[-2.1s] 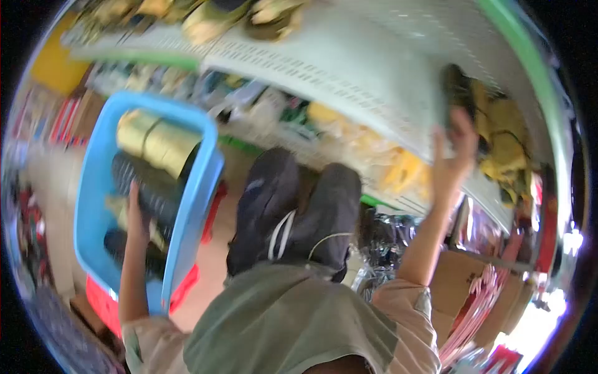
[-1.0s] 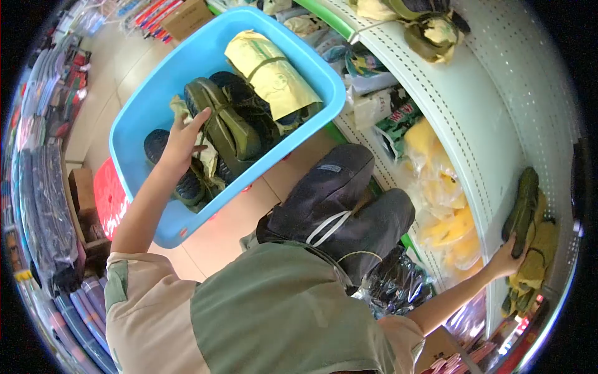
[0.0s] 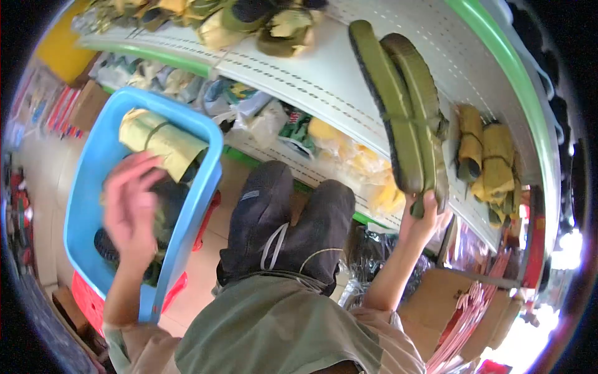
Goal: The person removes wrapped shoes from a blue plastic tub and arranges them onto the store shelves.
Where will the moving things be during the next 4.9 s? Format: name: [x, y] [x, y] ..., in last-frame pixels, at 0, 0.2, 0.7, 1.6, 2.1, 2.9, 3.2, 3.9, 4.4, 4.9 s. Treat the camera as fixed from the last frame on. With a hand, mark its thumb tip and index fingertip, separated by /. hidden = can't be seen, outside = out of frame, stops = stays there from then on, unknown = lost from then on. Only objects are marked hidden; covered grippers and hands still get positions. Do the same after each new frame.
olive shoe pair tied with laces: [404, 117] [287, 118] [100, 238] [131, 234] stops
shoe pair in yellow printed paper: [469, 140] [469, 140] [469, 140] [473, 139] [462, 139] [103, 171] [129, 179] [129, 162] [130, 167] [140, 168]
shoe pair in loose yellow paper: [497, 159] [497, 159] [497, 159] [497, 159] [497, 159] [497, 159] [497, 159] [497, 159] [470, 137] [482, 148]
left hand: [144, 194]/[141, 161] [205, 220]/[184, 126] [83, 222]/[94, 217] [104, 197]/[96, 183] [108, 195]/[109, 181] [107, 177]/[103, 169] [117, 165]/[129, 170] [115, 172]/[109, 162] [113, 168]/[118, 175] [100, 183]/[91, 184]
right hand: [429, 193]/[437, 174] [356, 226]/[367, 164] [237, 234]/[234, 176] [464, 157]/[485, 162] [471, 171]/[474, 166] [203, 244]/[189, 169] [279, 199]/[279, 149] [428, 178]/[434, 158] [451, 149]/[477, 143] [478, 164]/[487, 157]

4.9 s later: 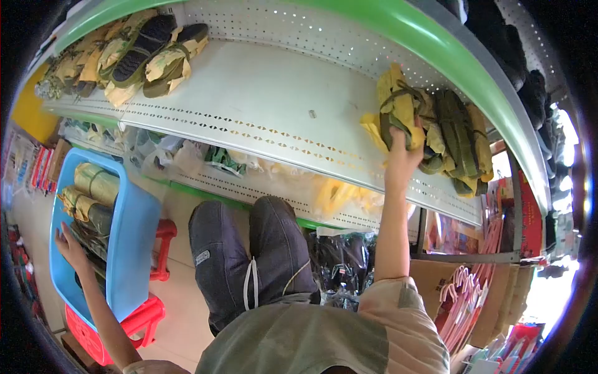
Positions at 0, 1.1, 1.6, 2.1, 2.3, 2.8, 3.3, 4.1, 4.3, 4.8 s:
shoe pair in loose yellow paper: [399, 108] [68, 281] [79, 282] [78, 283] [76, 283] [78, 293] stops
olive shoe pair with black treaded sole: [456, 133] [456, 133] [456, 133] [455, 127] [455, 129] [472, 135] [216, 197] [78, 247] [79, 256] [74, 250]
left hand: [63, 225]/[59, 227] [70, 295]/[51, 285] [84, 290]/[83, 288] [73, 278]/[61, 274] [85, 274]/[73, 263] [132, 266]/[123, 252] [200, 281]/[164, 234] [67, 257]/[71, 251] [68, 271]/[63, 266] [67, 264]/[63, 264]
right hand: [396, 128]/[413, 116] [200, 301]/[170, 233] [299, 190]/[311, 148] [446, 148]/[473, 140] [450, 161]/[478, 146] [482, 158]/[489, 158] [274, 251]/[269, 220] [323, 201]/[315, 194] [375, 191]/[370, 186] [449, 159]/[460, 155]

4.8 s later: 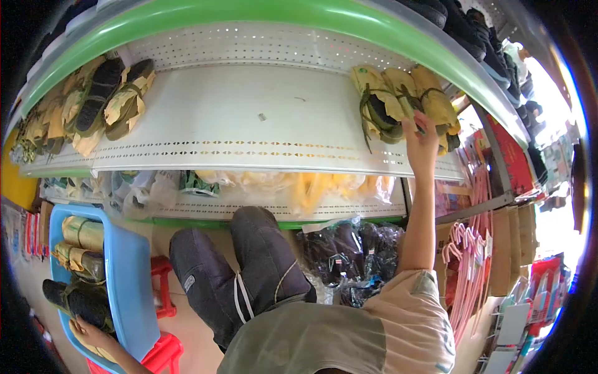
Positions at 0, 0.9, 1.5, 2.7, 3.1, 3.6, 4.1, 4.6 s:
shoe pair in torn yellow paper: [377, 105] [354, 102] [87, 250] [78, 232] stops
shoe pair in golden yellow paper: [435, 98] [435, 98] [435, 98] [438, 104] [433, 97] [429, 103] [161, 245] [74, 350]
left hand: [76, 317]/[72, 319] [101, 305]/[94, 298] [69, 259]/[78, 239] [67, 237]/[57, 229] [77, 259]/[71, 248] [102, 273]/[98, 258] [194, 305]/[121, 260] [68, 345]/[62, 343]
right hand: [405, 121]/[416, 114] [374, 143]/[396, 132] [206, 291]/[183, 237] [439, 124]/[459, 119] [431, 112]/[455, 112] [446, 124]/[446, 117] [249, 261]/[237, 223] [223, 263]/[212, 240]

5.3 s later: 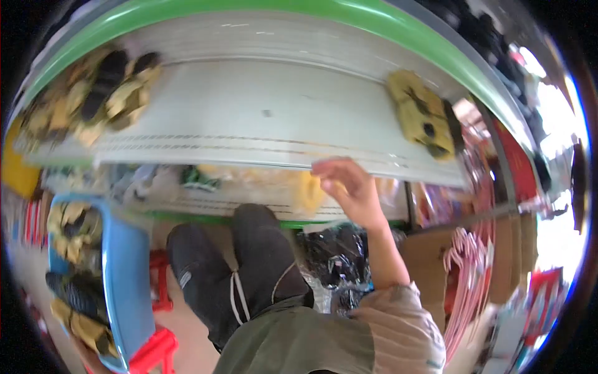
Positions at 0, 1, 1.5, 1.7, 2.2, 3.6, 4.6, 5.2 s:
shoe pair in pale yellow paper: [414, 110] [399, 111] [300, 140] [169, 241] [48, 282] [70, 264] stops
shoe pair in yellow printed paper: [439, 126] [439, 126] [439, 126] [439, 126] [439, 126] [432, 118] [92, 284] [90, 351]
right hand: [323, 184]/[322, 167] [402, 125]/[423, 118] [342, 182]/[344, 156] [232, 272]/[232, 229] [226, 255]/[221, 219] [434, 130]/[444, 131] [187, 352]/[146, 305] [204, 256]/[198, 229]

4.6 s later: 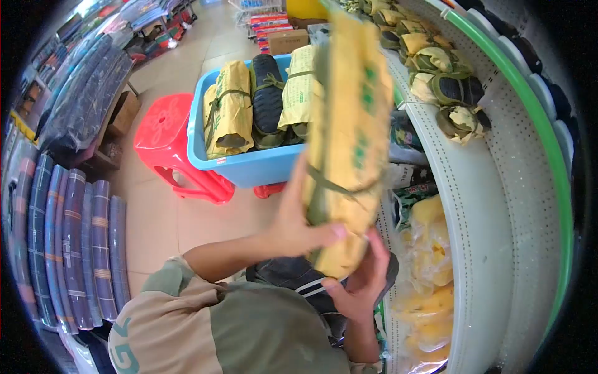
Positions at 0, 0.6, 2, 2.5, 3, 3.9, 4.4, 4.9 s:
shoe pair in yellow printed paper: [348, 150] [201, 112] [214, 105] stops
dark shoe pair with green laces: hidden hidden outside outside [487, 261] [265, 69] [274, 82] [276, 87]
left hand: [346, 229]/[310, 141] [206, 111]/[195, 97] [275, 124]/[272, 105] [283, 139]/[288, 126] [281, 158]/[285, 147] [257, 66]/[263, 47] [291, 60]/[295, 46] [293, 59]/[297, 50]
right hand: [317, 280]/[365, 232] [399, 266]/[411, 249] unknown

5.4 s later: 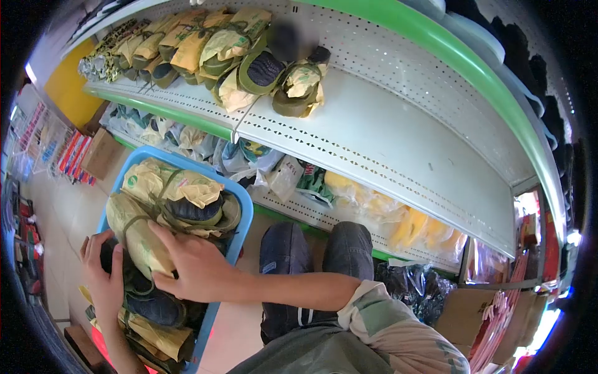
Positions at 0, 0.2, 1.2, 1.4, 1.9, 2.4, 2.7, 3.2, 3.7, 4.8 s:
shoe pair in torn yellow paper: [182, 194] [182, 194] [182, 194] [182, 194] [182, 194] [182, 194] [182, 194] [182, 194] [182, 194] [166, 193]
shoe pair in pale yellow paper: [142, 236] [153, 222] [335, 86] [335, 86] [335, 95] [335, 95] [335, 95] [335, 95] [335, 95] hidden
dark shoe pair with green laces: [145, 292] [142, 286] [140, 296] [135, 297] [120, 304] [119, 287] [185, 238] [380, 111] [369, 100] [355, 118]
left hand: [114, 249]/[109, 238] [109, 246]/[100, 229] [110, 251]/[102, 236] [110, 249]/[101, 237] [109, 249]/[100, 241] [67, 270]/[63, 242] [63, 274]/[51, 239] [69, 259]/[62, 233] [76, 256]/[73, 233] [85, 255]/[83, 238]
right hand: [161, 273]/[162, 222] [187, 237]/[187, 189] [332, 96]/[344, 105] [334, 98]/[351, 101] [175, 291]/[163, 242] [155, 308]/[148, 264] [248, 276]/[244, 214] [372, 124]/[396, 107] [348, 115]/[383, 99] [180, 231]/[189, 172]

